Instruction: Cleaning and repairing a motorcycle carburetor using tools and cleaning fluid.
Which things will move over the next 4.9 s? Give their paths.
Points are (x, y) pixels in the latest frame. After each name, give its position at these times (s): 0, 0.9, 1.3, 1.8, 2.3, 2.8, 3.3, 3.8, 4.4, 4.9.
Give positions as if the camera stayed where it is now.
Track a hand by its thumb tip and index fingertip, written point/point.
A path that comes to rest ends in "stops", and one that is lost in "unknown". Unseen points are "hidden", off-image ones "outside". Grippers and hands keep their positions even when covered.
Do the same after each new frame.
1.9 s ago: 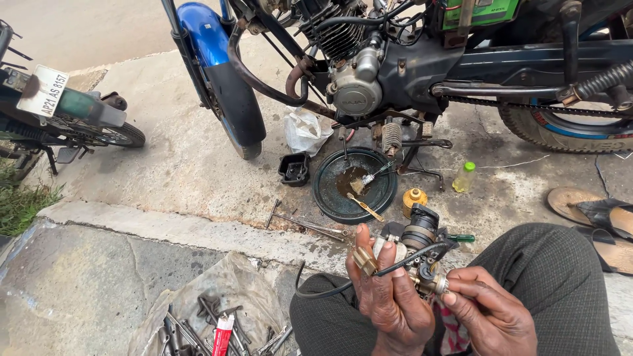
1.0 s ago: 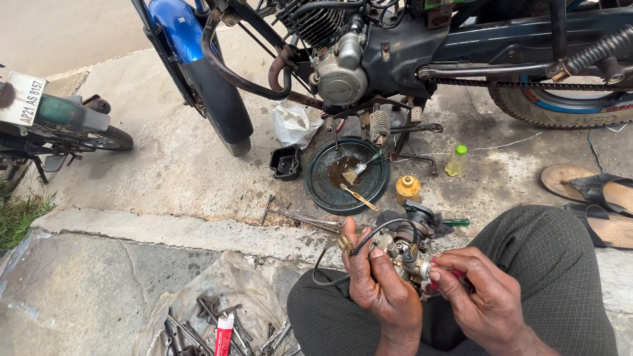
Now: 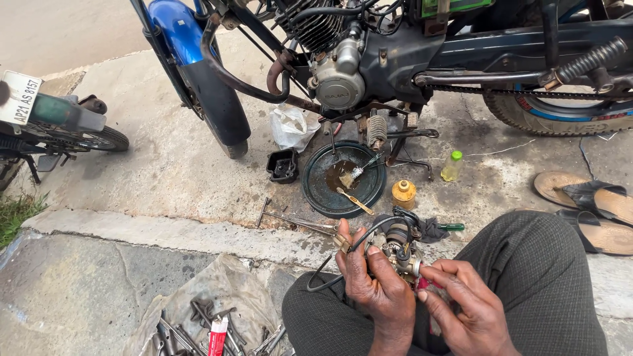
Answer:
metal carburetor with black hose: (400, 253) (399, 247) (397, 246) (409, 224) (391, 245) (401, 254) (393, 255) (396, 281) (401, 282) (408, 297)
pink and grey striped cloth: (429, 295) (434, 290) (438, 302) (441, 276) (432, 285) (455, 302) (476, 289) (423, 237) (453, 278) (425, 292)
left hand: (371, 251)/(367, 232) (368, 247)/(366, 227) (369, 247)/(363, 226) (388, 314)/(381, 295) (341, 227)/(364, 218) (358, 242)/(374, 238) (348, 239)/(362, 234) (344, 251)/(373, 252) (360, 245)/(383, 256) (374, 244)/(396, 257)
right hand: (426, 295)/(422, 273) (428, 272)/(419, 258) (428, 259)/(422, 253) (445, 232)/(445, 214) (435, 276)/(432, 247) (443, 263)/(439, 259) (498, 271)/(496, 254) (450, 290)/(433, 252) (464, 282)/(444, 271) (442, 290)/(425, 273)

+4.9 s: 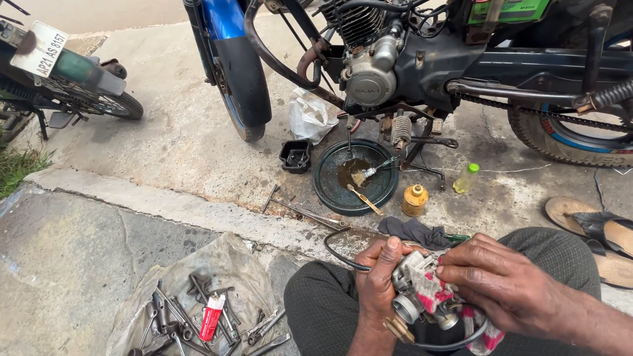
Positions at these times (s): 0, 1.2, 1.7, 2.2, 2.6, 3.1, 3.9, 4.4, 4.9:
metal carburetor with black hose: (420, 295) (425, 318) (423, 312) (427, 314) (426, 292) (420, 274) (406, 278) (444, 293) (503, 351)
pink and grey striped cloth: (440, 292) (422, 288) (418, 273) (427, 285) (431, 273) (474, 248) (547, 261) (577, 278) (566, 280)
left hand: (393, 239)/(413, 255) (382, 248)/(419, 270) (384, 247)/(415, 266) (394, 238)/(415, 264) (404, 242)/(411, 257) (392, 226)/(401, 237) (369, 251)/(402, 251) (401, 254)/(417, 261) (503, 332)/(517, 291)
right hand: (456, 292)/(443, 273) (444, 314)/(409, 282) (437, 317)/(410, 278) (454, 316)/(425, 280) (445, 292)/(437, 274) (484, 276)/(477, 259) (596, 274)/(593, 289) outside/(629, 296) (589, 322)/(573, 300)

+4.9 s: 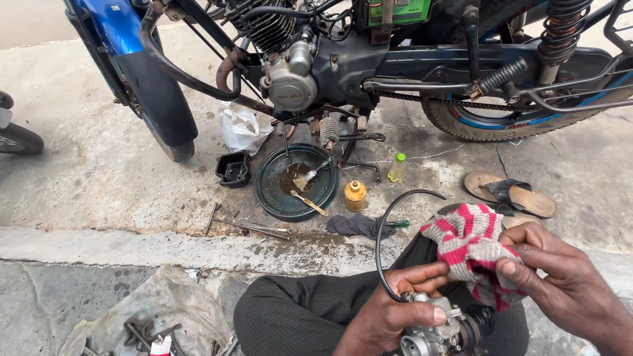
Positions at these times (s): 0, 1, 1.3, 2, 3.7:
metal carburetor with black hose: (437, 328) (394, 318) (366, 272) (348, 252) (364, 260)
pink and grey striped cloth: (475, 252) (529, 207) (493, 285) (438, 308) (425, 285)
left hand: (431, 312)/(442, 270) (378, 299)/(387, 267) (335, 249)/(343, 243) (358, 242)/(341, 231) (341, 239)/(344, 229)
right hand: (495, 284)/(483, 268) (537, 189)/(520, 169) (501, 230)/(484, 215) (441, 336)/(430, 320) (391, 346)/(387, 332)

